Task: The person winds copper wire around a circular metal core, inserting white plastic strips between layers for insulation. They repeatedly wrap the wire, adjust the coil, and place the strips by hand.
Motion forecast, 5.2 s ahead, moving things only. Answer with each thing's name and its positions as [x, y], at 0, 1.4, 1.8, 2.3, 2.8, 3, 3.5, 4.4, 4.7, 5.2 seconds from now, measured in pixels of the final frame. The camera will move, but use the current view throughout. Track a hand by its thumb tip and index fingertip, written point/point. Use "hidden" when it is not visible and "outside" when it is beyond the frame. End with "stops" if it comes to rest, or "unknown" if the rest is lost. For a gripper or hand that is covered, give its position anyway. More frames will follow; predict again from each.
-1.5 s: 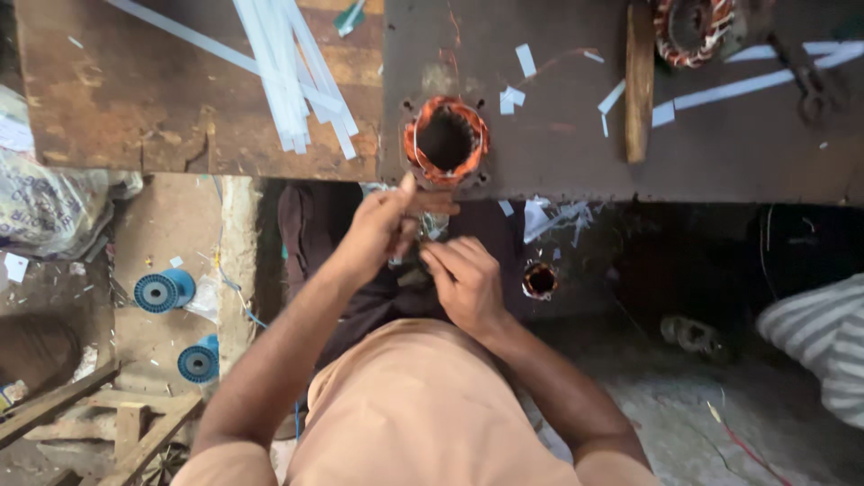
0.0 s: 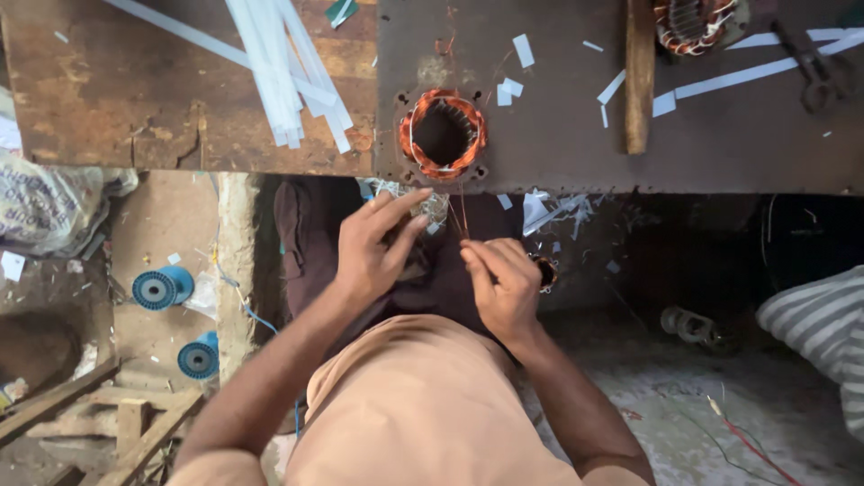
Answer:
left hand: [419, 222]/[422, 196] [423, 228]/[458, 213] [432, 209]/[429, 195] [396, 219]/[402, 210] [418, 193]/[445, 200] [414, 201]/[433, 221] [404, 156]/[433, 194] [421, 229]/[420, 213] [435, 220]/[448, 206] [440, 199]/[448, 191]
right hand: [464, 252]/[465, 241] [466, 238]/[463, 234] [491, 194]/[502, 171] [490, 207]/[518, 170] [441, 270]/[443, 265] [460, 254]/[452, 251] [444, 227]/[435, 235] [461, 230]/[460, 223] [431, 256]/[434, 251] [434, 208]/[438, 208]

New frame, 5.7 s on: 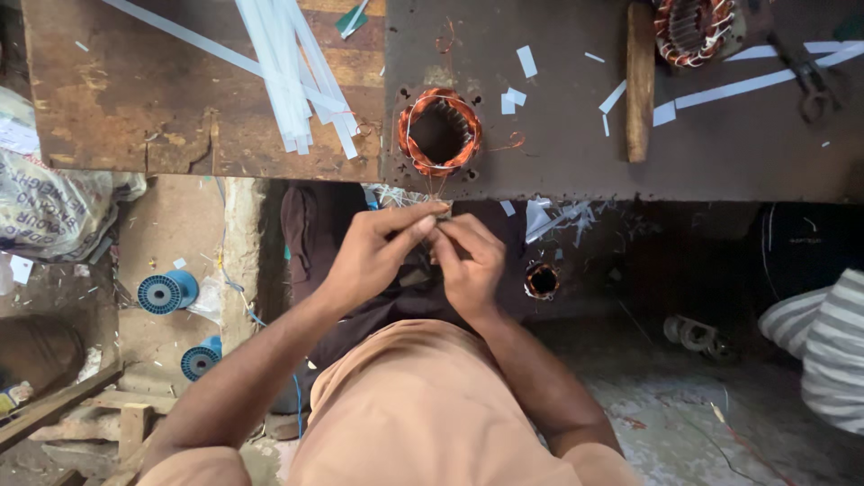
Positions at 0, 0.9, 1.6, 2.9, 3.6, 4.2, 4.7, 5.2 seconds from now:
copper-wound stator with white ties and loose leads: [439, 132] [439, 132] [439, 132] [639, 239] [576, 263] [571, 260] stops
left hand: [435, 226]/[447, 207] [393, 219]/[392, 215] [360, 206]/[368, 206] [486, 183]/[483, 176] [553, 164]/[555, 162] [555, 158]/[556, 155] stops
right hand: [435, 229]/[434, 223] [445, 218]/[431, 217] [512, 210]/[510, 206] [653, 239]/[672, 233] [584, 265]/[591, 270] [578, 263]/[584, 271] [581, 260]/[585, 267] [572, 256]/[583, 267]

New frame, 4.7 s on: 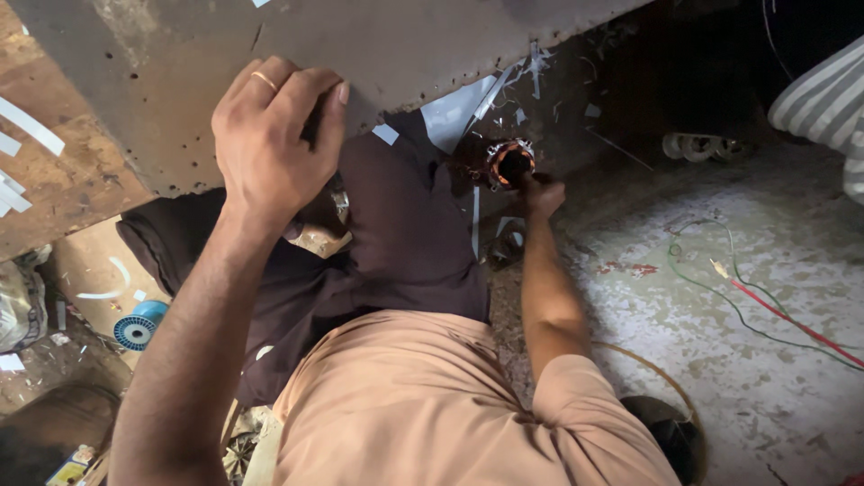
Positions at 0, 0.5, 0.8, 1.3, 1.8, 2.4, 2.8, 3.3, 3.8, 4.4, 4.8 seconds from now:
copper-wound stator with white ties and loose leads: [512, 165] [510, 166] [512, 164] [508, 167] [504, 169] [518, 165] [527, 167] [499, 212] [499, 240] [495, 233] [486, 212]
left hand: [330, 92]/[327, 85] [331, 93]/[326, 90] [332, 92]/[328, 90] [334, 91]/[330, 89] [334, 90]/[332, 87] [334, 90]/[332, 87] [335, 92]/[330, 87] [334, 92]/[329, 89] [362, 123]/[344, 84] [276, 121]/[280, 66] [280, 113]/[284, 57]
right hand: [523, 164]/[533, 168] [512, 163]/[531, 168] [516, 160]/[535, 166] [513, 161]/[531, 170] [515, 161]/[531, 163] [528, 153]/[548, 164] [538, 163]/[554, 173] [514, 210]/[528, 210] [501, 220]/[517, 219] [505, 207]/[509, 208] [500, 212]/[507, 208]

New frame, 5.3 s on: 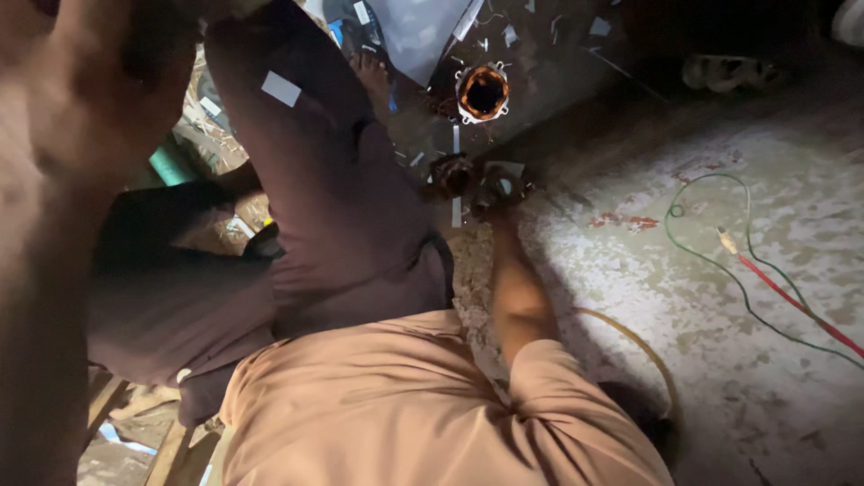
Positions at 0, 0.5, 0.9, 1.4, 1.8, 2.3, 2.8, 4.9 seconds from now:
copper-wound stator with silver lugged frame: [482, 92] [477, 98] [475, 101] [471, 108] [472, 108] [482, 102] [477, 106] outside
left hand: [156, 62]/[135, 8] [152, 69]/[144, 7] [151, 81]/[147, 12] [151, 81]/[146, 13] [152, 83]/[145, 15] [155, 90]/[147, 20] [153, 94]/[143, 19] [167, 164]/[148, 159]
right hand: [477, 177]/[485, 165] [491, 100]/[506, 97] [483, 100]/[494, 113] [482, 109]/[496, 115] [480, 108]/[498, 117] [484, 110]/[496, 121] [482, 110]/[507, 120] outside

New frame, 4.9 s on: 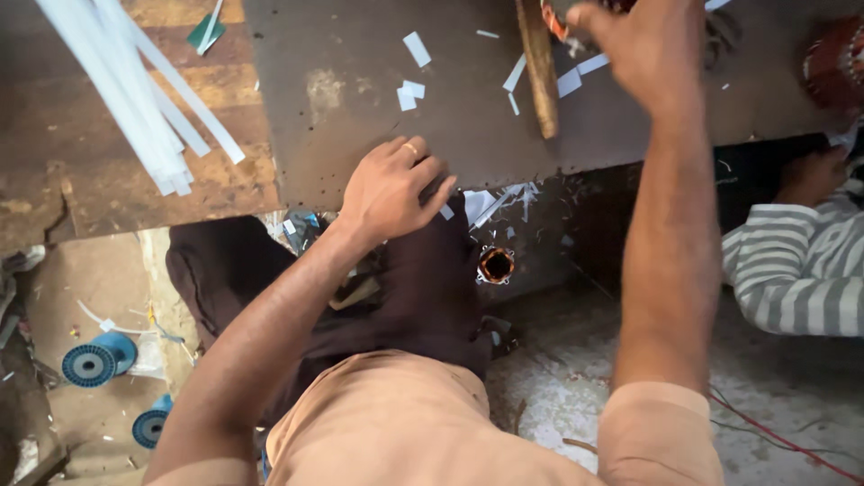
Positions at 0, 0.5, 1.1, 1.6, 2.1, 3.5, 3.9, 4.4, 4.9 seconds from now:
copper-wound stator with thick coils: [587, 14] [414, 128] [417, 110] [411, 90] [410, 87] [401, 85] [406, 90] [406, 90] [405, 78]
left hand: [449, 182]/[437, 175] [462, 249]/[458, 235] [402, 168]/[396, 137] [397, 150]/[384, 116] [387, 156]/[401, 94] [387, 143]/[405, 99] [394, 155]/[384, 125] [388, 154]/[378, 121] [377, 144]/[394, 99]
right hand: [581, 11]/outside [421, 178]/[421, 167] [423, 173]/[427, 135] [417, 139]/[414, 124] [463, 127]/[425, 101] [458, 121]/[423, 95] [413, 161]/[416, 119] [402, 149]/[407, 122] [463, 112]/[427, 91]

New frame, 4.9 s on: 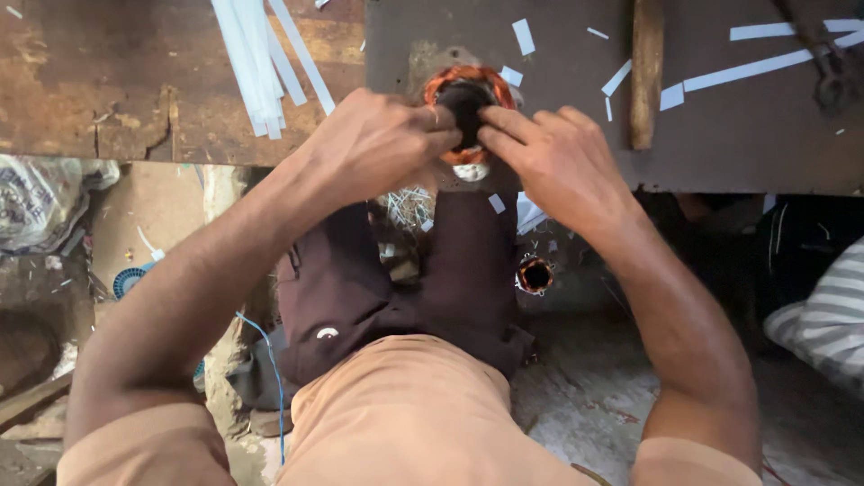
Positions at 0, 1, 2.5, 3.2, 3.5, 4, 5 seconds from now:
left hand: [429, 174]/[453, 133] [433, 180]/[432, 139] [447, 107]/[419, 92] [430, 164]/[454, 128] [428, 178]/[449, 146] [441, 175]/[440, 149] [500, 30]/[498, 1]
right hand: [519, 154]/[487, 129] [467, 178]/[467, 155] [514, 122]/[524, 112] [470, 203]/[473, 142] [481, 185]/[491, 145] [457, 178]/[469, 152] [524, 129]/[525, 90]

